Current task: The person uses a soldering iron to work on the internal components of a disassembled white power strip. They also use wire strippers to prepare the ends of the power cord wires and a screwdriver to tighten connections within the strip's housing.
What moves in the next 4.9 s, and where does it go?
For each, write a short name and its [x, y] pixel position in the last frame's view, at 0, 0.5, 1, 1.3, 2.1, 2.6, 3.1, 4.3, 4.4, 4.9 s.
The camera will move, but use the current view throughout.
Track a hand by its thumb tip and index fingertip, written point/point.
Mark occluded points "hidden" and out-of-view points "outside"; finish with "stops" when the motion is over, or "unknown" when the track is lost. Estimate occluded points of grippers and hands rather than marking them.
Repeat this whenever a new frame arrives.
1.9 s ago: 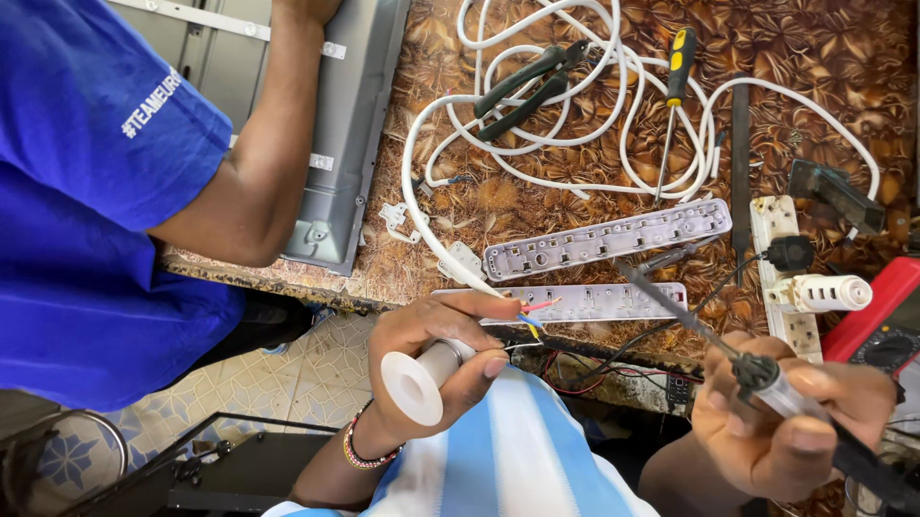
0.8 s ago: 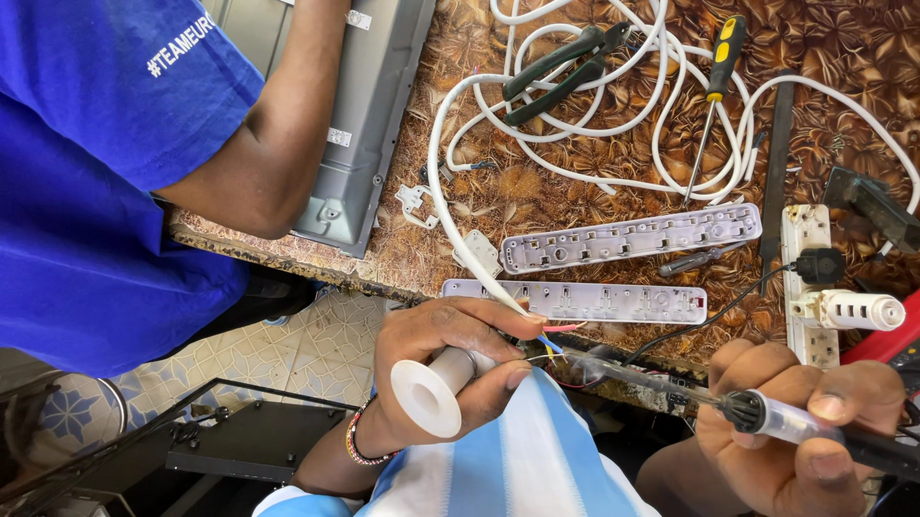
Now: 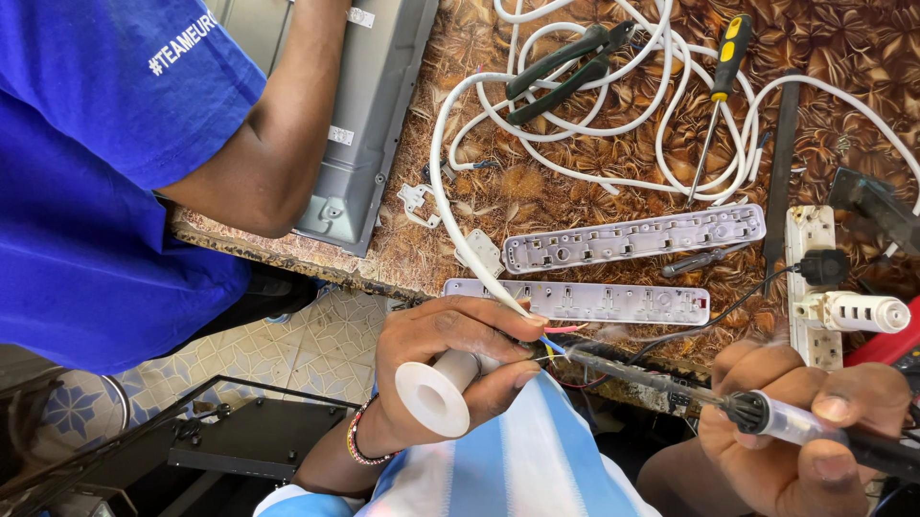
soldering iron: [772, 419] [770, 418] [775, 377] [650, 283] [619, 309] [776, 401] [709, 414] [682, 380] stops
white solder spool: [438, 392] [438, 391] [434, 386] [446, 384] [471, 357] [434, 348] [416, 349] [405, 361] stops
white power cord: [437, 158] [436, 158] [433, 158] [448, 152] [455, 159] [428, 161] [413, 168] [405, 175] stops
left hand: [535, 370]/[523, 357] [535, 371]/[521, 355] [529, 365]/[518, 351] [539, 364]/[527, 353] [558, 366]/[542, 360] [533, 339]/[511, 338] [518, 341]/[489, 341] [505, 357]/[477, 352] stops
right hand: [827, 442]/[820, 412] [825, 443]/[817, 412] [788, 403]/[747, 359] [597, 348]/[637, 326] [595, 360]/[596, 342] [812, 443]/[792, 403] [760, 436]/[714, 401] [733, 383]/[681, 365] [731, 383]/[680, 365] [727, 375]/[671, 357]

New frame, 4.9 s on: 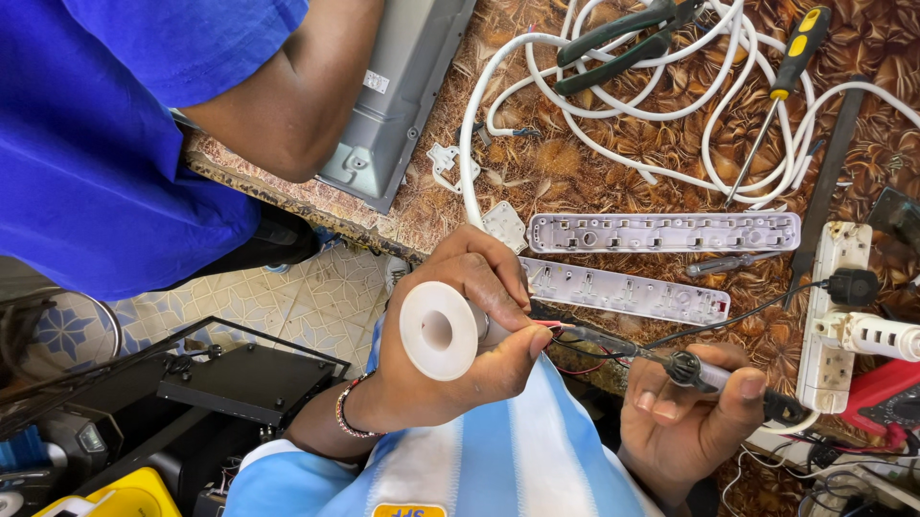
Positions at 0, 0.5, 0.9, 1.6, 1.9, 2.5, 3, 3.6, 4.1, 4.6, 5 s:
soldering iron: [704, 375] [702, 373] [893, 386] [804, 372] [801, 369] [803, 371] [798, 368] outside outside outside outside
white solder spool: [441, 330] [441, 333] [448, 342] [443, 348] [443, 350] [444, 356] [445, 361] [461, 337] [493, 333] [485, 334] [507, 354]
white power cord: [467, 122] [465, 122] [472, 125] [467, 128] [465, 129] [464, 129] [466, 129] [522, 102] [559, 81] [543, 85] [559, 107]
left hand: [550, 333]/[519, 327] [550, 342]/[519, 331] [553, 347]/[524, 336] [543, 349]/[519, 342] [543, 349]/[516, 343] [544, 350]/[516, 347] [546, 352]/[520, 350] [545, 327]/[536, 322] [564, 329]/[555, 320] [560, 324]/[549, 320] [579, 346]/[553, 343]
right hand: [756, 381]/[699, 356] [752, 379]/[696, 353] [902, 437]/[908, 410] [875, 397]/[841, 398] [874, 394]/[839, 395] [879, 405]/[838, 387] [884, 416]/[835, 384] outside outside outside [667, 55]/[674, 56]

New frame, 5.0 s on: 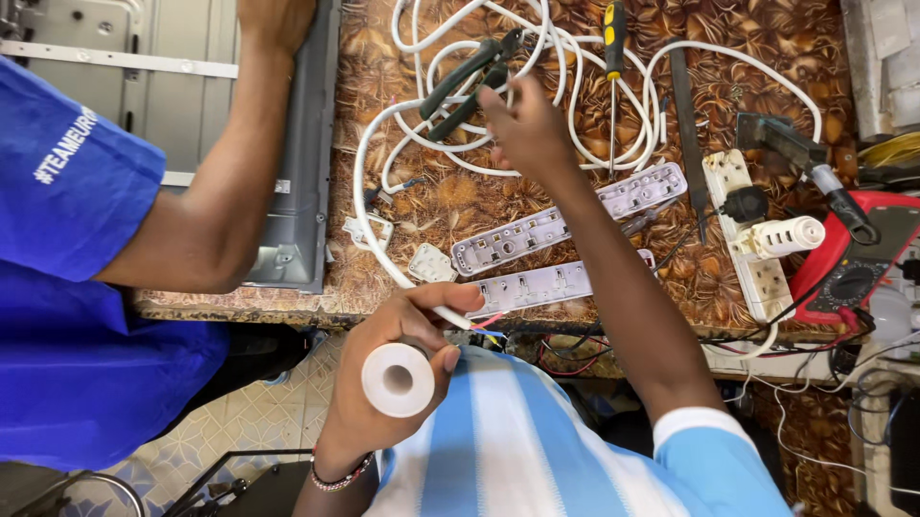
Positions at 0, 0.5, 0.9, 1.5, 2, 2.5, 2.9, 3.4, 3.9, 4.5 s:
white solder spool: [398, 378] [400, 375] [433, 339] [408, 360] [416, 360] [417, 358] [417, 360] [411, 353] [422, 348] [425, 351]
white power cord: [359, 172] [333, 184] [349, 166] [340, 170] [343, 167] [344, 166] [343, 167] [337, 168] [340, 168] [345, 169]
green-handled wire cutters: [470, 86] [527, 107] [572, 339] [556, 346] [553, 347] [555, 346] [554, 346] [557, 334] stops
left hand: [456, 348]/[438, 353] [449, 333]/[431, 340] [505, 318]/[484, 310] [480, 323]/[455, 322] [494, 322]/[461, 324] [493, 321]/[462, 323] [493, 322]/[463, 328] [480, 316]/[455, 317] [495, 305]/[462, 307] [500, 308]/[462, 310]
right hand: [482, 89]/[499, 84] [525, 97]/[504, 96] [548, 364]/[552, 353] [526, 364]/[525, 350] [525, 366]/[518, 344] [526, 362]/[520, 354] [527, 362]/[521, 353] [526, 362]/[530, 354] [526, 342]/[538, 321] [525, 342]/[537, 336]

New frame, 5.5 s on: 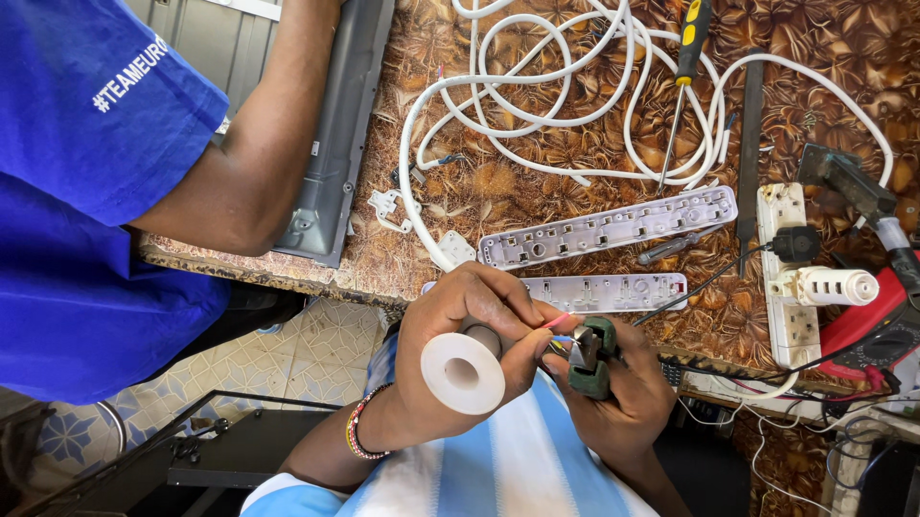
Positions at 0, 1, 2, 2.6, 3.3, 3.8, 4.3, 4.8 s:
white solder spool: [463, 372] [451, 361] [447, 361] [446, 359] [442, 349] [417, 332] [437, 345] [370, 304]
white power cord: [404, 154] [399, 152] [396, 154] [392, 153] [377, 155] [382, 153] [379, 165] [397, 156]
green-handled wire cutters: [589, 355] [580, 352] [581, 351] [580, 354] [617, 143] [593, 106] stops
left hand: [552, 334]/[520, 339] [537, 322]/[505, 319] [535, 320]/[501, 321] [533, 319]/[503, 323] [517, 303]/[505, 307] [485, 300]/[474, 309] [499, 351]/[488, 345] [423, 297]/[368, 282]
right hand: [549, 361]/[562, 347] [541, 360]/[553, 347] [543, 356]/[557, 344] [542, 353]/[560, 341] [597, 186]/[606, 204] [580, 197]/[562, 168] [480, 330]/[485, 304] [549, 279]/[541, 264]

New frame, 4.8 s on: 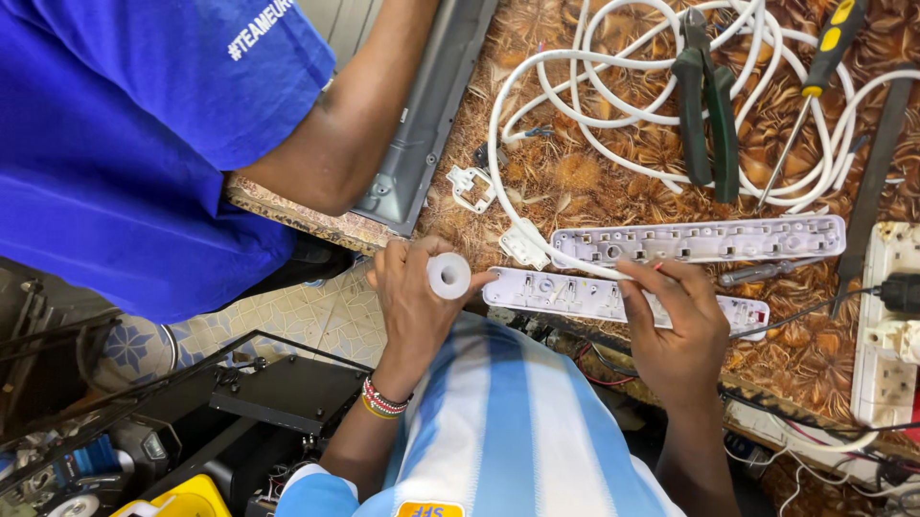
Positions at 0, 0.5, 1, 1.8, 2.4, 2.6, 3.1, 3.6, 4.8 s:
white solder spool: [448, 276] [466, 241] [526, 209] [557, 129] stops
white power cord: [493, 129] [495, 128] [505, 113] [491, 133] [490, 144] [492, 145] [505, 142] [496, 151] [517, 110]
left hand: [493, 277]/[441, 253] [471, 258]/[452, 226] [535, 238]/[515, 210] [574, 328]/[571, 302] [584, 314]/[587, 292] [579, 309]/[592, 292] [577, 287]/[583, 271] [572, 286]/[576, 273] [561, 262]/[559, 257]
right hand: [631, 280]/[624, 263] [629, 288]/[625, 267] [634, 300]/[635, 273] [605, 310]/[597, 277] [585, 304]/[596, 282] [589, 302]/[606, 294] [619, 280]/[601, 276] [605, 288]/[591, 279] outside

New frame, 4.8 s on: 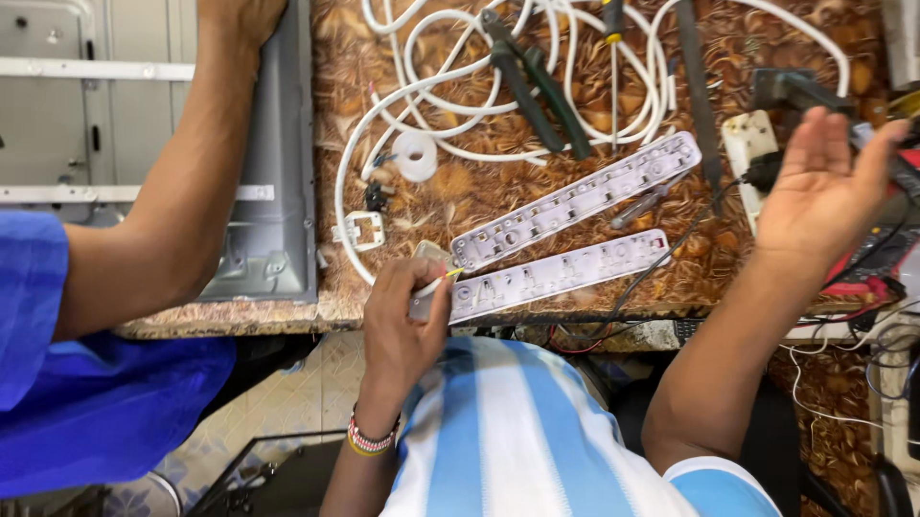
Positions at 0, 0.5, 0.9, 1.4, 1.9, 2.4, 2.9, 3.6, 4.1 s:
soldering iron: [867, 138] [849, 133] [704, 245] [518, 246] [538, 256] [495, 270] [486, 281] [486, 307] [480, 299]
white power cord: [342, 165] [326, 173] [327, 173] [344, 176] [331, 185] [319, 194] [309, 204] [298, 214] [292, 223]
left hand: [443, 278]/[440, 274] [445, 267]/[446, 261] [441, 278]/[444, 269] [464, 283]/[467, 268] [471, 291]/[465, 268] [475, 308]/[474, 307] [463, 317]/[457, 323] [455, 326]/[447, 326] [452, 324]/[454, 318]
right hand: [894, 136]/[852, 123] [911, 157]/[901, 151] [738, 276]/[724, 250] [490, 280]/[506, 278] [505, 280]/[516, 282] [482, 301]/[480, 293] [474, 304]/[477, 303] [476, 324]/[486, 319] [473, 311]/[480, 307]

